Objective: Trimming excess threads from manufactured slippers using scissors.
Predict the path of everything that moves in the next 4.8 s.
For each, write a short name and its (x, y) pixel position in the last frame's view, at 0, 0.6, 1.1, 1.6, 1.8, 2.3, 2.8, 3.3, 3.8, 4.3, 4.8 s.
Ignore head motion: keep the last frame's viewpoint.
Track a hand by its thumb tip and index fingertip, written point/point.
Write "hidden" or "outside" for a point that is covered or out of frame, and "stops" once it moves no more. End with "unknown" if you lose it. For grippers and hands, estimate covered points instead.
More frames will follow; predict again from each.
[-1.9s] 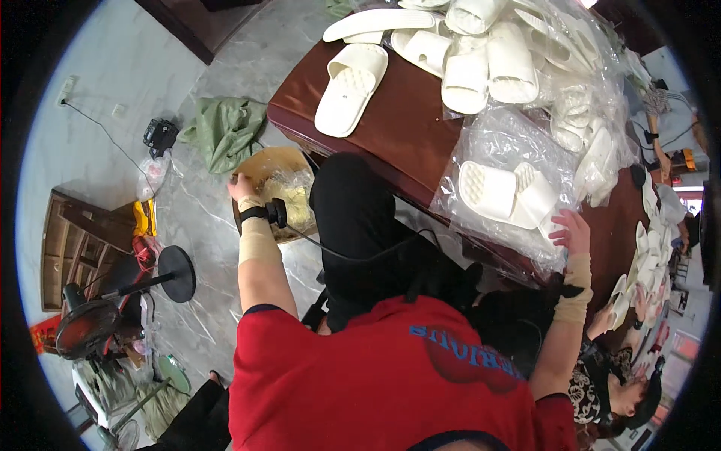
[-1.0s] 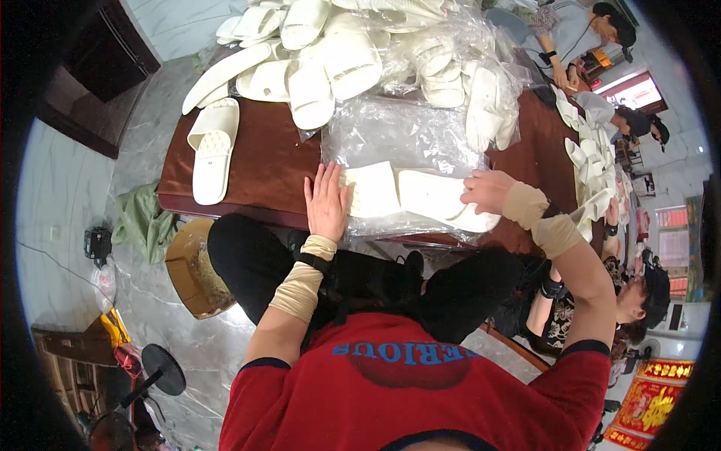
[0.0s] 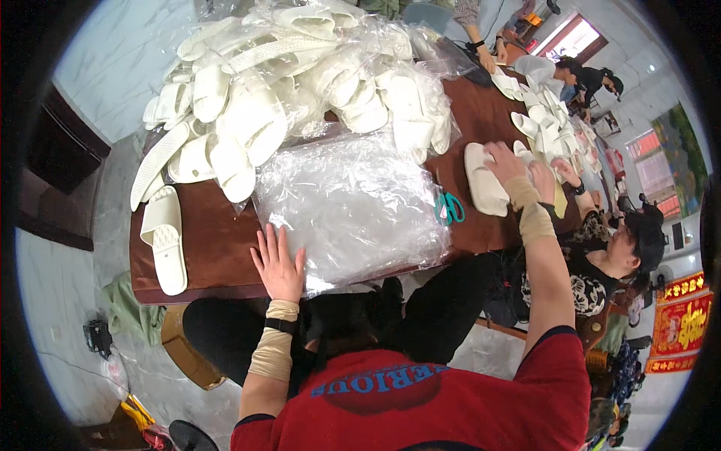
clear plastic bag: (419, 107) (444, 103) (454, 133) (350, 214) (363, 210) (341, 216) (341, 212) (352, 213) (342, 211) stops
white slipper: (407, 116) (418, 119) (388, 165) (298, 206) (309, 202) (309, 202) (303, 200) (328, 196) (335, 190) (510, 103) (341, 194)
white slipper: (436, 115) (449, 112) (463, 174) (321, 249) (333, 243) (333, 243) (328, 242) (346, 242) (353, 232) (493, 147) (359, 239)
left hand: (301, 250)/(280, 227) (299, 252)/(279, 228) (304, 247)/(289, 223) (300, 252)/(280, 228) (299, 254)/(277, 229) (300, 254)/(279, 230) (304, 255)/(279, 230) (291, 253)/(279, 227) (308, 233)/(294, 206) unknown
right hand: (486, 161)/(485, 148) (493, 59)/(496, 55) (508, 7)/(507, 20) (442, 165)/(433, 179) (425, 176)/(414, 174) (374, 222)/(368, 208) (356, 202)/(358, 187) (375, 204)/(371, 194) (399, 192)/(402, 184) (530, 168)/(533, 164) (395, 203)/(400, 193)

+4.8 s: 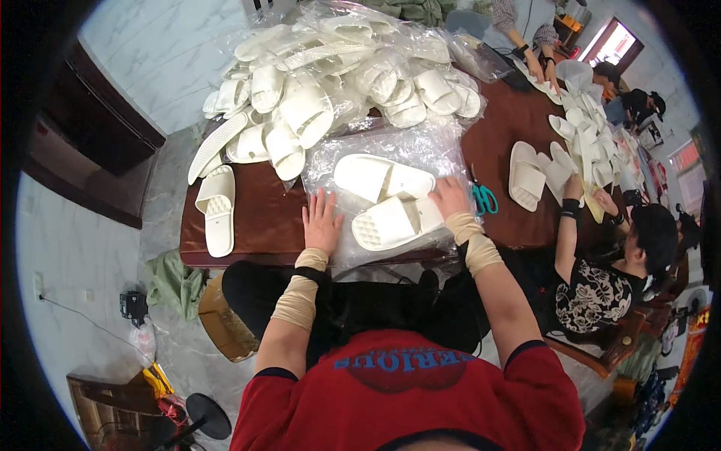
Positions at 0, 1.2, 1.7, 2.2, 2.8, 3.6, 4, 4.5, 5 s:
white slipper: (384, 178) (385, 175) (385, 175) (385, 175) (385, 175) (385, 175) (385, 175) (385, 176) (480, 127)
white slipper: (399, 222) (386, 221) (386, 221) (386, 221) (386, 221) (383, 234) (440, 215) (414, 183) (488, 154)
teal-handled scissors: (481, 195) (446, 196) (380, 223) (491, 192) stops
thin pale thread: hidden (350, 205) (359, 206) (193, 231) (199, 310) hidden hidden hidden hidden
left hand: (340, 215)/(333, 193) (346, 209)/(343, 208) (350, 207)/(348, 205) (191, 246)/(193, 241) (198, 315)/(200, 316) (196, 308)/(188, 307) (329, 208)/(323, 187) (349, 207)/(346, 180) (349, 206)/(339, 180)
right hand: (435, 193)/(440, 184) (447, 214)/(448, 184) (390, 232)/(387, 212) (494, 193)/(497, 180) (448, 187)/(445, 179) (400, 221)/(407, 214) (437, 232)/(446, 213) (418, 201)/(412, 190) (488, 150)/(493, 141)

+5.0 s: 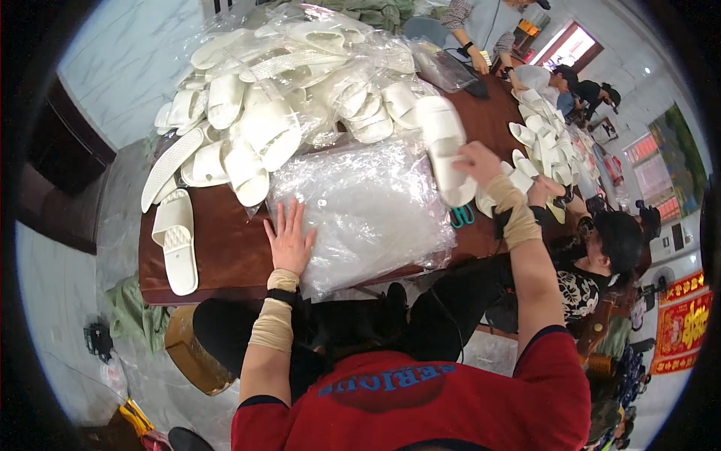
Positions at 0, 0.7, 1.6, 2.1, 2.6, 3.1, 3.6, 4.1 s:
white slipper: (444, 141) (462, 151) stops
white slipper: (451, 167) (478, 145) (478, 145) (478, 145) hidden hidden hidden hidden
teal-handled scissors: (461, 214) (461, 214) (461, 214) (461, 214) (461, 214) (448, 199) (452, 203) (452, 208)
white slipper: (176, 240) (176, 240) (206, 248) (261, 201) (323, 228) (316, 230) stops
white slipper: (169, 165) (169, 165) (291, 151) (393, 213) (398, 217) (390, 211) stops
left hand: (313, 231)/(300, 204) (206, 223)/(197, 219) (200, 256)/(195, 234) (271, 237)/(289, 217) (313, 238)/(332, 225) (335, 216)/(336, 204) (337, 214)/(335, 211) (339, 211)/(336, 210)
right hand: (454, 165)/(458, 155) (330, 244)/(319, 225) (330, 204)/(335, 160) (453, 223)/(438, 206) (413, 180)/(402, 173) (446, 216)/(449, 207) (447, 216)/(452, 201) (452, 222)/(460, 201)

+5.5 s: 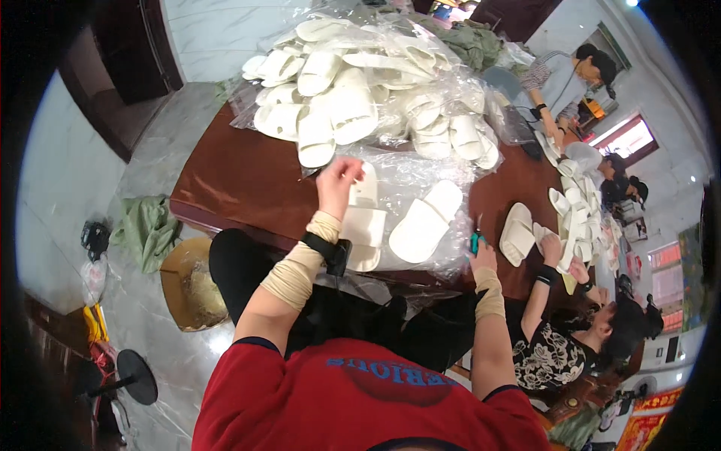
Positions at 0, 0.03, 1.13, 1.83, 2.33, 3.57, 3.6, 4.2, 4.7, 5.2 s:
white slipper: (362, 216) (362, 216) (362, 216) (365, 216) (406, 206) (385, 212) (380, 212) (511, 172) (511, 194) (511, 194)
white slipper: (426, 221) (426, 221) (430, 225) (426, 236) (443, 234) (411, 226) (406, 226) (510, 209) (515, 183) (515, 183)
left hand: (354, 166)/(358, 168) (345, 160)/(349, 161) (174, 235)/(169, 227) (354, 239)/(372, 213) (362, 210)/(391, 191) (357, 241)/(350, 206) (357, 242)/(350, 206) (359, 240)/(352, 209) stops
right hand: (469, 250)/(480, 236) (468, 253)/(478, 239) (445, 217)/(456, 204) (420, 233)/(432, 224) (439, 229)/(451, 224) (412, 227)/(409, 216) (405, 229)/(403, 218) (506, 187)/(512, 185) (391, 70)/(398, 34) (479, 138)/(478, 131)

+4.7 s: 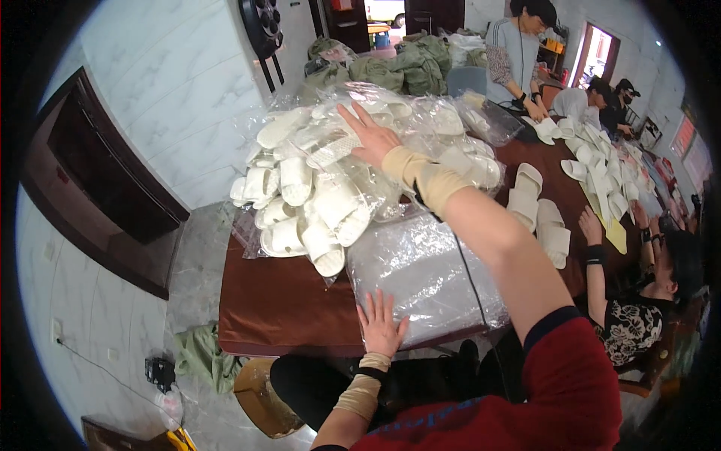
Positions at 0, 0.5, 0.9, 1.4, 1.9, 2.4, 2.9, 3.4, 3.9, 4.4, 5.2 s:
clear plastic bag: (411, 116) (421, 138) (463, 265) (449, 274) (438, 273) (427, 290) (429, 273) (421, 277) (417, 277) (416, 286) (430, 275)
white slipper: hidden (409, 137) (466, 257) (441, 272) (436, 272) (430, 282) (447, 257) (439, 261) (480, 248) (443, 205) (404, 275)
white slipper: hidden hidden (500, 264) (492, 272) (478, 275) (465, 300) (472, 296) (461, 298) (516, 275) (477, 275) (451, 297)
left hand: (405, 318)/(389, 297) (404, 318)/(388, 296) (402, 315)/(389, 294) (400, 316)/(386, 297) (400, 319)/(384, 298) (396, 317)/(382, 294) (399, 316)/(383, 292) (394, 305)/(389, 282) (385, 321)/(376, 294) (386, 320)/(376, 294) (374, 320)/(359, 300)
right hand: (357, 149)/(343, 110) (470, 174)/(467, 168) (421, 273)/(414, 259) (484, 248)/(478, 245) (490, 244)/(482, 249) (457, 264)/(450, 278) (464, 269)/(460, 275) (451, 273)/(444, 280) (497, 254)/(499, 252) (482, 238)/(477, 237) (512, 273)/(516, 260)

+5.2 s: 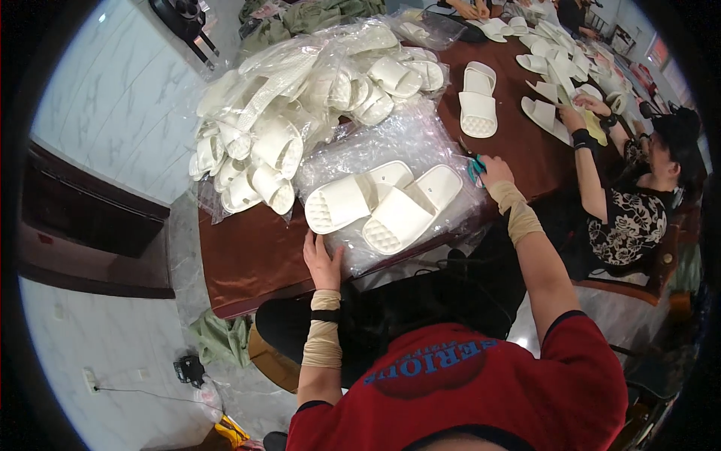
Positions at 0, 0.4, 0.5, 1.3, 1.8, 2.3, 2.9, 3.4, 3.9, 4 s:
teal-handled scissors: (473, 166) (490, 151) (479, 137) (413, 190) (463, 152) (456, 154) (451, 159) stops
white slipper: (411, 210) (411, 210) (411, 210) (411, 210) (411, 210) (411, 210) (414, 213) (430, 191) (392, 178) (387, 183)
thin pale thread: hidden (324, 229) (343, 227) (366, 183) (298, 213) hidden hidden hidden hidden hidden
left hand: (342, 248)/(321, 231) (324, 240)/(318, 232) (336, 235)/(336, 230) (361, 191)/(358, 188) (254, 209)/(259, 205) (192, 362)/(193, 359) (235, 306)/(225, 297) (345, 227)/(320, 212) (341, 230)/(314, 214) (339, 233)/(313, 218)
right hand: (478, 172)/(480, 158) (486, 162)/(489, 147) (479, 154)/(474, 139) (407, 176)/(392, 203) (458, 161)/(466, 149) (464, 158)/(462, 151) (423, 190)/(429, 183) (431, 205)/(436, 190) (405, 199)/(398, 195) (405, 196)/(398, 193)

